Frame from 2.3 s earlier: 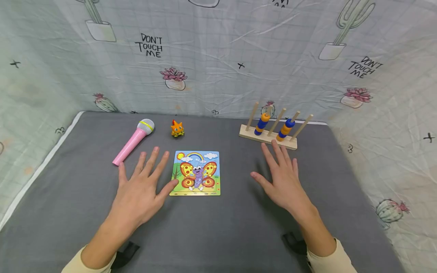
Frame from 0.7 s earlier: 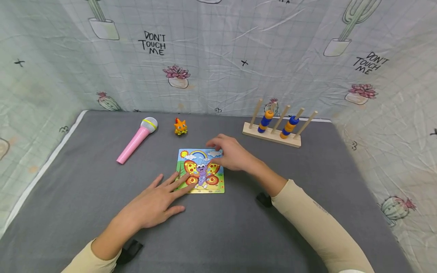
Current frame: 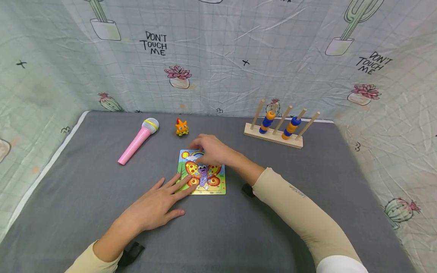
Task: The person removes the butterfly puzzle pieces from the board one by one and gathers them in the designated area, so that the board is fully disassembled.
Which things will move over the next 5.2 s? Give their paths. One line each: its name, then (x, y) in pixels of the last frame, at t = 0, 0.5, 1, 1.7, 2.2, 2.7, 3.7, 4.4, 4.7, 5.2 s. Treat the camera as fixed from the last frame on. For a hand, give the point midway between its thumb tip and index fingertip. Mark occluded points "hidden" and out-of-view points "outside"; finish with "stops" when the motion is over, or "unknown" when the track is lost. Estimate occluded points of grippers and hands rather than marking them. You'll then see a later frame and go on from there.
puzzle piece with a sun: (187, 157) (187, 156) (188, 156) (188, 156) (189, 156) (189, 156) (204, 154) (202, 155) (205, 154) (218, 153)
right hand: (190, 156) (186, 159) (185, 160) (187, 160) (187, 159) (187, 158) (203, 155) (203, 158) (206, 157) (220, 156)

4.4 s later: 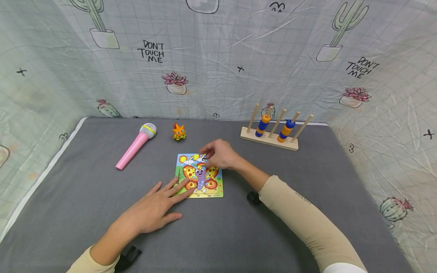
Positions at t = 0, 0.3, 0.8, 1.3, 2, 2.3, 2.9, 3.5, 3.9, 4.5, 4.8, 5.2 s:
puzzle piece with a sun: (199, 159) (202, 157) (215, 156) (228, 159) (230, 160) (230, 159) (229, 160) (225, 158) hidden hidden hidden hidden
right hand: (200, 161) (203, 160) (217, 159) (230, 160) (231, 161) (231, 161) (229, 158) (213, 159) (204, 161) (197, 163) stops

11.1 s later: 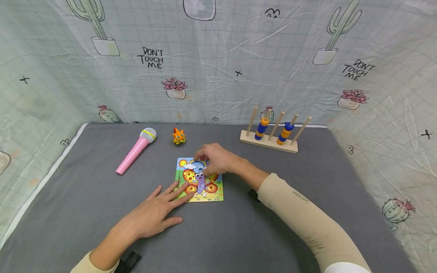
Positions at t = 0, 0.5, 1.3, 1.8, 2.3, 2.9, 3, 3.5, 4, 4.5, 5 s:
puzzle piece with a rainbow: (199, 165) (208, 163) (231, 163) (242, 162) (246, 162) (246, 163) (246, 163) (246, 163) (243, 162) hidden hidden
right hand: (196, 169) (206, 166) (230, 164) (241, 163) (245, 163) (245, 164) (245, 164) (244, 162) (232, 160) (216, 162) (208, 170)

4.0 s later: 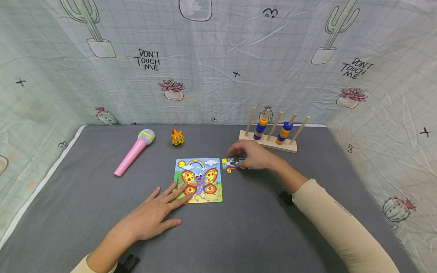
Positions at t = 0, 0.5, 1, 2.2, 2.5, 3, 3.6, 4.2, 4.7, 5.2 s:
puzzle piece with a cloud and wing tip: (212, 165) (212, 165) (212, 165) (213, 165) (211, 165) (211, 164) (211, 164) (218, 163) (231, 163) (244, 163)
right hand: (230, 161) (214, 163) (206, 171) (208, 173) (206, 171) (206, 167) (207, 167) (216, 165) (229, 164) (242, 164)

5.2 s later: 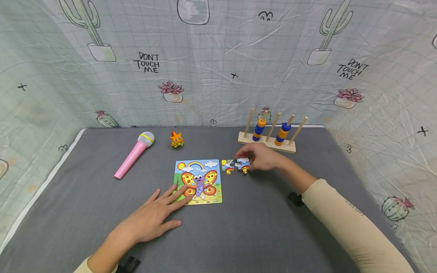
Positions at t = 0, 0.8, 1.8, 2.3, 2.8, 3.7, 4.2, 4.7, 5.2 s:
puzzle piece with a cloud and wing tip: (243, 164) (261, 164) stops
right hand: (241, 164) (259, 163) (261, 164) (260, 164) (260, 164) (256, 159) (224, 163) (197, 174) (185, 180)

